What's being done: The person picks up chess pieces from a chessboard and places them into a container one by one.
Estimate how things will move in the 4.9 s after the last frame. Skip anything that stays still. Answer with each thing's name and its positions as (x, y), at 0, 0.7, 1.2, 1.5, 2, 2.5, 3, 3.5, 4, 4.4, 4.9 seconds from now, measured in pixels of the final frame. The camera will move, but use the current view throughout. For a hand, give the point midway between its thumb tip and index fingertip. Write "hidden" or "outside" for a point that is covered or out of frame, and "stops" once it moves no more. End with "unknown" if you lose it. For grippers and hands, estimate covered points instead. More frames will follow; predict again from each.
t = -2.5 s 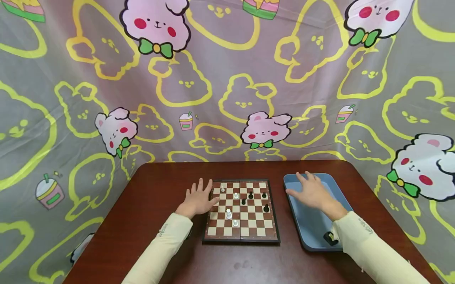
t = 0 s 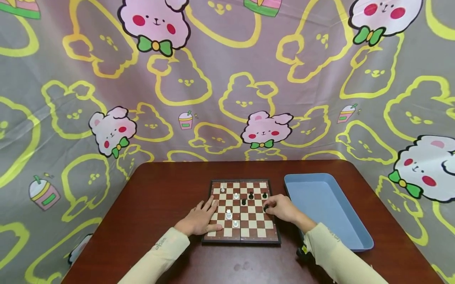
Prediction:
black chess pawn: (267, 207) (268, 198) (274, 190) (280, 185) (292, 182) (296, 184) (299, 185) (298, 188) stops
right hand: (265, 210) (266, 201) (272, 192) (278, 188) (289, 183) (294, 184) (298, 186) (296, 189) (297, 189) (296, 183) (282, 180)

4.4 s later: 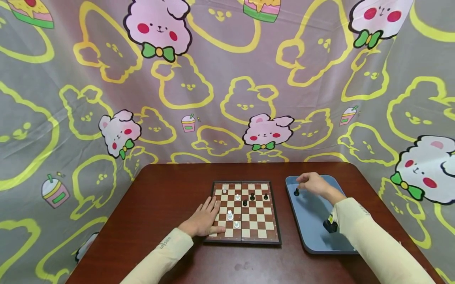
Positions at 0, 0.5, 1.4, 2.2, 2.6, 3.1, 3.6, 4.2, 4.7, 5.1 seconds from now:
black chess pawn: (266, 197) (266, 197) (266, 197) (266, 197) (266, 196) (265, 195) (269, 191) (278, 184) (288, 184) (299, 183)
right hand: (297, 185) (283, 182) (267, 194) (265, 198) (265, 198) (265, 197) (268, 192) (277, 185) (288, 183) (299, 183)

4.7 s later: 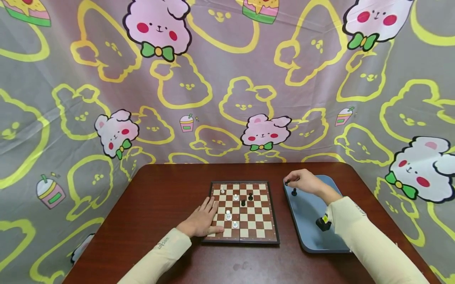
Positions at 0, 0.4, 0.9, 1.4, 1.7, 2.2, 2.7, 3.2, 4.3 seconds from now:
black chess pawn: (287, 183) (298, 182) (307, 184) (313, 188) (315, 191) (310, 191) (288, 191) stops
right hand: (286, 183) (297, 183) (306, 185) (312, 189) (314, 191) (312, 192) (307, 189) (288, 185) (253, 200)

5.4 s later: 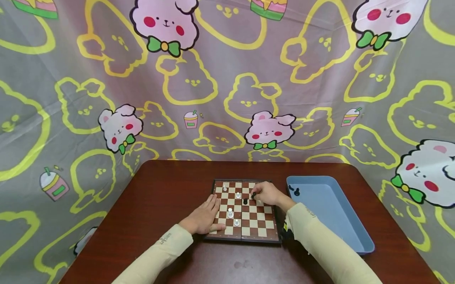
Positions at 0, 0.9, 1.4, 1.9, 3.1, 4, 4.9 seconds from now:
black chess pawn: (253, 196) (281, 183) (297, 182) (308, 186) (310, 196) stops
right hand: (252, 196) (279, 184) (296, 183) (308, 186) (312, 190) (280, 184) (249, 197)

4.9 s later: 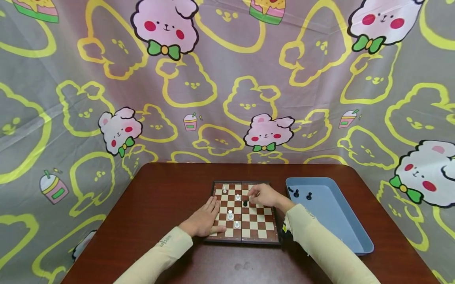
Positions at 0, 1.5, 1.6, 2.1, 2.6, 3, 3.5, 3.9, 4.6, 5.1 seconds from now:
black chess pawn: (245, 203) (250, 202) (251, 202) (261, 195) (277, 189) (290, 187) (303, 189) (307, 192) stops
right hand: (249, 198) (248, 203) (249, 202) (259, 196) (275, 189) (289, 188) (302, 190) (305, 192) (305, 191) (284, 192)

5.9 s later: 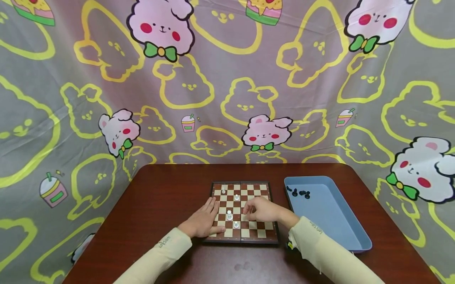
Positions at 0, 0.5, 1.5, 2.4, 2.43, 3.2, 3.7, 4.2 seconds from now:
white chess pawn: (236, 224) (236, 224) (238, 225) (278, 199) (280, 199) (304, 199) (306, 204) (295, 208)
right hand: (245, 217) (238, 226) (238, 227) (277, 199) (278, 199) (303, 200) (305, 205) (304, 204)

